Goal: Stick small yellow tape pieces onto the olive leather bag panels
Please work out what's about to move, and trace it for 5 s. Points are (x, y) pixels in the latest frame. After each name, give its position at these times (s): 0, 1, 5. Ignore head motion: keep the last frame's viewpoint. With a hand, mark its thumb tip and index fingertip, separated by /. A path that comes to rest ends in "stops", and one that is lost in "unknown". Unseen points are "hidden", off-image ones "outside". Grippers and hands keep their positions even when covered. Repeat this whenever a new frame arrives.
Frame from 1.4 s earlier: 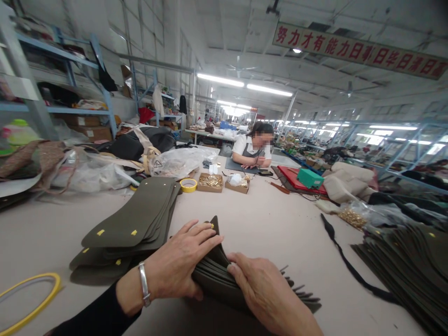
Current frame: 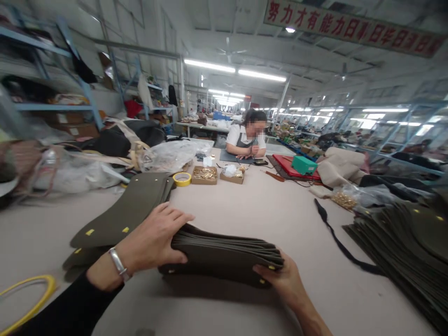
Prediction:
left hand: (181, 254)/(195, 222) (168, 261)/(160, 230) (171, 235)/(178, 235)
right hand: (255, 266)/(256, 252) (257, 261)/(259, 255) (256, 262)/(257, 261)

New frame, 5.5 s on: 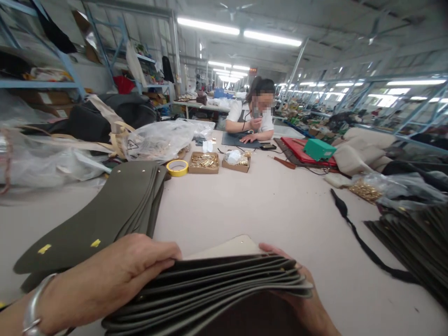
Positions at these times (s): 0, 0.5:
stack of olive leather panels: (217, 294) (209, 304)
right hand: (265, 281)/(262, 250) (266, 280)/(264, 261)

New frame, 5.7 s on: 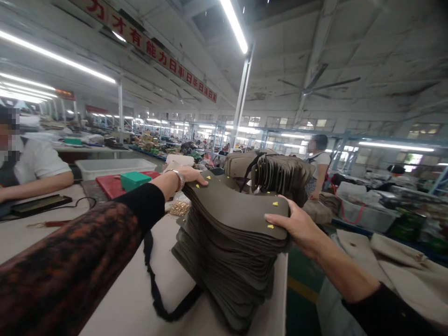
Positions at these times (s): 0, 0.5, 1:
stack of olive leather panels: (234, 207) (239, 217) (228, 219)
left hand: (207, 178)/(205, 182) (212, 192)/(209, 192) (216, 183)/(212, 183)
right hand: (268, 215)/(276, 197) (271, 218)/(275, 201) (245, 248)/(246, 234)

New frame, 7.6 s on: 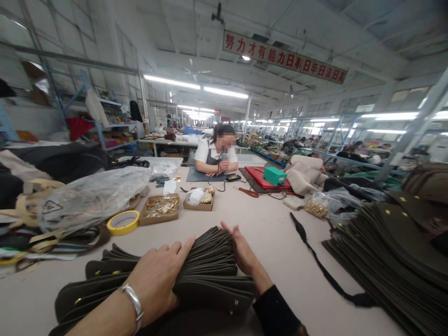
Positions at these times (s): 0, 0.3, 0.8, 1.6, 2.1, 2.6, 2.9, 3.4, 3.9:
stack of olive leather panels: (178, 285) (173, 288) (169, 290) (152, 288) (144, 291) (149, 277) (161, 264) (166, 274) (165, 287)
left hand: (168, 295)/(193, 238) (170, 296)/(193, 238) (172, 297)/(192, 238) (164, 299)/(190, 241) (162, 306)/(178, 250) (147, 279)/(166, 230) (157, 269)/(173, 218) (154, 282)/(175, 227) (158, 301)/(177, 236)
right hand: (236, 224)/(221, 222) (247, 221)/(230, 217) (236, 240)/(230, 227) (225, 257)/(231, 232) (184, 306)/(178, 246) (188, 272)/(190, 236) (193, 255)/(190, 222) (200, 269)/(193, 226) (197, 292)/(196, 238)

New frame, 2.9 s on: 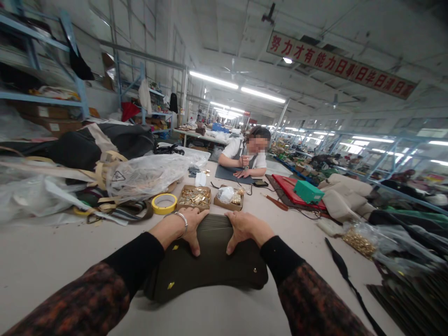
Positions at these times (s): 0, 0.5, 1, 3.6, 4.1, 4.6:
stack of olive leather panels: (208, 257) (211, 268) (212, 282) (222, 275) stops
left hand: (196, 258)/(209, 211) (192, 271)/(209, 221) (195, 290)/(212, 230) unknown
right hand: (230, 255)/(225, 220) (233, 271)/(226, 225) (232, 294)/(231, 238) unknown

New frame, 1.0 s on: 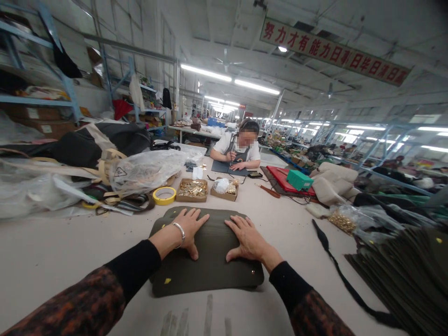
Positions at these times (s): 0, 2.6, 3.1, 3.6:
stack of olive leather panels: (208, 252) (215, 245) stops

